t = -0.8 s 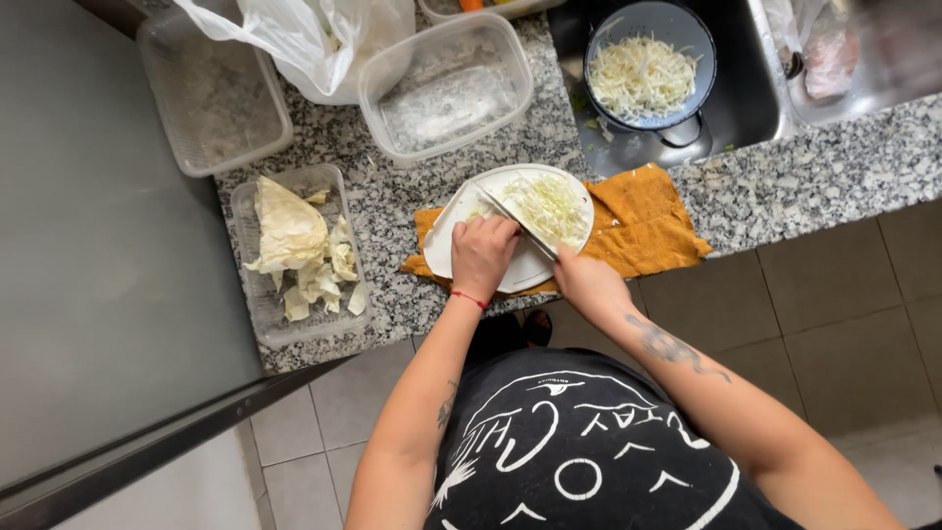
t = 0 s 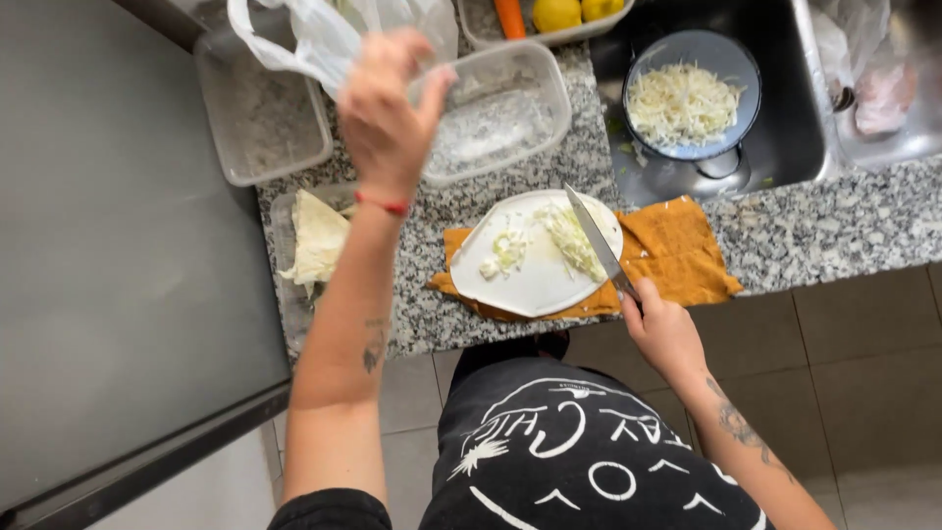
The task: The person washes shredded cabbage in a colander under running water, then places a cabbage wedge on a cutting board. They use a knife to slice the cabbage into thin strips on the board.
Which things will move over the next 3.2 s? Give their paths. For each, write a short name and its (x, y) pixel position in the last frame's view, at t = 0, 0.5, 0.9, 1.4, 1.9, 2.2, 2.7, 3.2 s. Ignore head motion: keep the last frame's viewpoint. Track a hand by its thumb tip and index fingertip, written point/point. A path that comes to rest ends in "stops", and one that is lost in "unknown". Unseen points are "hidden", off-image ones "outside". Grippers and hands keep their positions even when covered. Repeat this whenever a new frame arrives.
kitchen knife with dark handle: (605, 255) (584, 271) (589, 276) (592, 277) (598, 277) (586, 277) (589, 271) (580, 274)
small bunch of cabbage pieces: (505, 253) (505, 253) (511, 250) (530, 252) (551, 256) (553, 256) (551, 249) (561, 257)
left hand: (446, 65)/(431, 53) (491, 278)/(487, 260) (510, 265)/(498, 252) (526, 258)/(526, 247) (542, 262)/(550, 256) (547, 257)/(551, 254) (548, 250)/(540, 233) (549, 262)/(550, 263)
right hand: (625, 302)/(641, 308) (608, 317)/(627, 319) (614, 323)/(634, 327) (614, 324)/(635, 332) (620, 324)/(639, 330) (611, 321)/(626, 325) (610, 316)/(625, 317) (608, 317)/(618, 320)

